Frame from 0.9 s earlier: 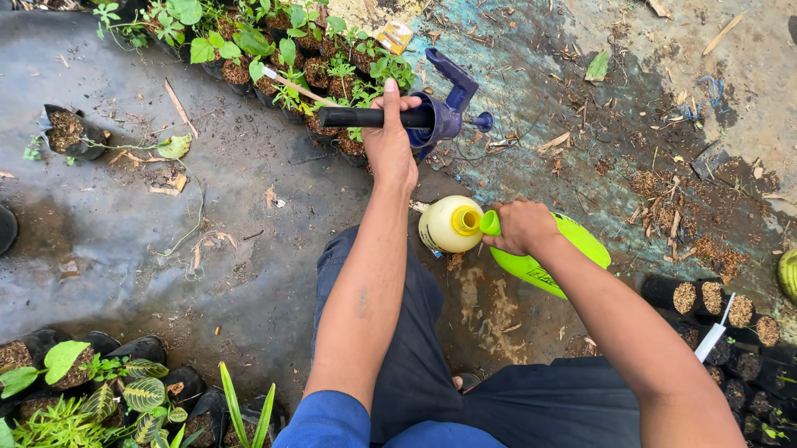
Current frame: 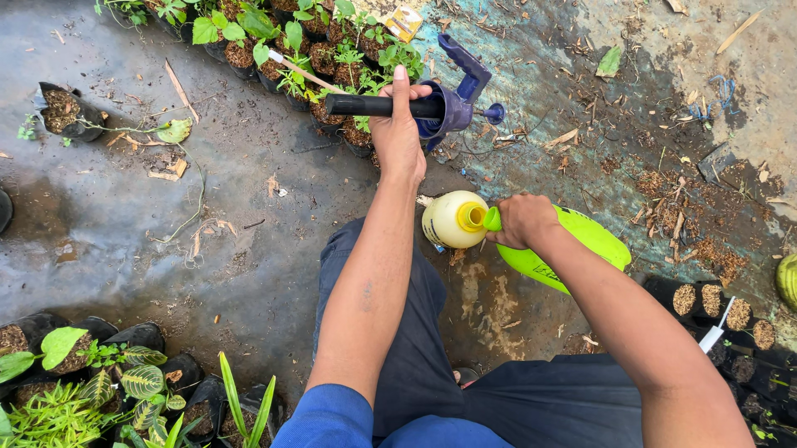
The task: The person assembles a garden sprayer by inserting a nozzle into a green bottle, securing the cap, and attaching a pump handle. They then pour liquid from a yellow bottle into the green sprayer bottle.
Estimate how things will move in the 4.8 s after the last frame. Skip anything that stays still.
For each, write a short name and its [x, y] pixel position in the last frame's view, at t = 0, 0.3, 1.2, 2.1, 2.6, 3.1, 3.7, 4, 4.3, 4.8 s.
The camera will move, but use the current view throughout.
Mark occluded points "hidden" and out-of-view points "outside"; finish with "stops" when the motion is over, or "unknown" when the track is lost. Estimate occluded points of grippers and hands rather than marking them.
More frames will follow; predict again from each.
lime green plastic jug: [563, 249] [565, 247] [571, 242] [573, 238] [576, 235] [577, 233] [583, 231] [583, 230] [586, 229] [590, 228]

